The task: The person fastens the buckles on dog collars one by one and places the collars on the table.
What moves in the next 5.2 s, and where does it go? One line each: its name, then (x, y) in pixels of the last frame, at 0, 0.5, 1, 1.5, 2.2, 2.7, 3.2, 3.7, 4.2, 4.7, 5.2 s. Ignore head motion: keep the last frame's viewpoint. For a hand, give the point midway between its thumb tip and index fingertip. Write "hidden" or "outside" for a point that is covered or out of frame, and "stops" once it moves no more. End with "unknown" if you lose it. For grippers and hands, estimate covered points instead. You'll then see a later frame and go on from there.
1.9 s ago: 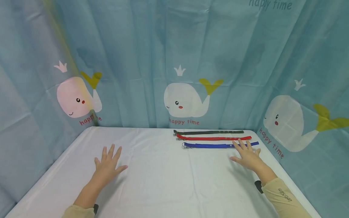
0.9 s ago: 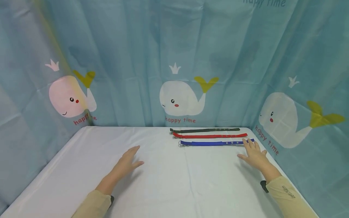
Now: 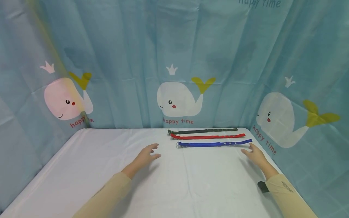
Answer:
blue dog collar: (213, 145) (213, 145) (213, 145) (213, 145) (213, 144) (206, 148) (195, 153) (191, 153) (184, 158) (178, 161) (174, 162)
left hand: (155, 151) (165, 149) (173, 146) (174, 147) (178, 146) (170, 141) (157, 141) (152, 141) (149, 139) (144, 141) (143, 139)
right hand: (245, 147) (248, 147) (247, 146) (245, 144) (240, 142) (231, 141) (221, 139) (217, 136) (208, 136) (199, 136) (194, 135)

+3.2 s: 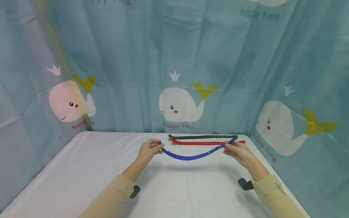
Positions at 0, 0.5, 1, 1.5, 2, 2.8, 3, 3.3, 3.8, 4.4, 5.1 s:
blue dog collar: (196, 157) (192, 157) (186, 162) (179, 165) (176, 166) (172, 169) (173, 170) (173, 172) (170, 166) (170, 166) (166, 163)
left hand: (159, 145) (154, 144) (151, 143) (147, 144) (145, 143) (147, 144) (149, 145) (153, 148) (159, 150) (163, 152) (163, 149)
right hand: (222, 144) (218, 141) (209, 140) (201, 141) (195, 140) (183, 144) (182, 146) (179, 149) (173, 152) (171, 153) (171, 158)

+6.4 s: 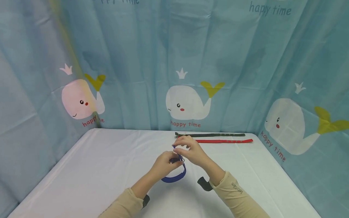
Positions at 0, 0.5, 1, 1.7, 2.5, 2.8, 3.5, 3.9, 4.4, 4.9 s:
blue dog collar: (174, 167) (173, 166) (173, 164) (173, 166) (171, 160) (170, 160) (168, 164) (168, 163) (167, 163) (165, 162)
left hand: (179, 162) (178, 162) (177, 162) (177, 165) (169, 158) (169, 160) (167, 160) stops
right hand: (170, 149) (170, 148) (173, 144) (176, 145) (179, 159) (176, 160) (173, 157) (177, 154) (176, 158) (171, 160)

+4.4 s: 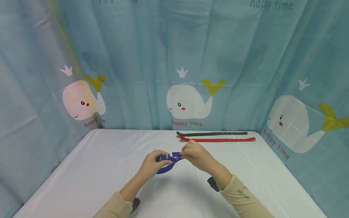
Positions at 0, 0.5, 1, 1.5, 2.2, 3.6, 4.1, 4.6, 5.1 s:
blue dog collar: (168, 163) (166, 162) (165, 164) (165, 165) (164, 170) (168, 168) (168, 166) stops
right hand: (177, 158) (172, 160) (170, 161) (171, 162) (172, 162) (165, 153) (175, 144) stops

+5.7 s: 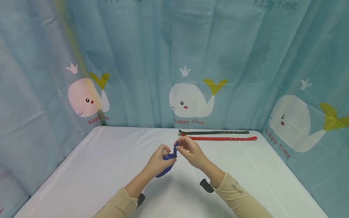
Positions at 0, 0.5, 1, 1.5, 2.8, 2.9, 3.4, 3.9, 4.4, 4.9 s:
blue dog collar: (168, 161) (169, 162) (168, 163) (168, 165) (163, 160) (163, 158) (164, 153) (163, 142) (163, 138) (163, 134)
left hand: (169, 157) (168, 156) (167, 157) (169, 158) (163, 152) (162, 149) (153, 143) (152, 145) (152, 140) (152, 137)
right hand: (172, 147) (172, 148) (175, 152) (176, 158) (169, 153) (169, 155) (167, 158) (168, 145) (168, 141) (165, 141)

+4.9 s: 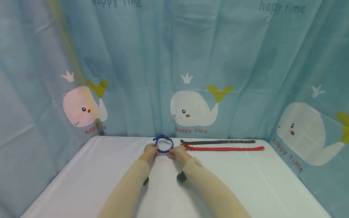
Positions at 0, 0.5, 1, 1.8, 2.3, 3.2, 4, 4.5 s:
left hand: (152, 147) (152, 150) (148, 155) (151, 159) (161, 157) (176, 148) (183, 147) (183, 148)
right hand: (167, 151) (167, 152) (177, 153) (224, 160) (244, 158) (258, 152) (262, 149) (264, 146)

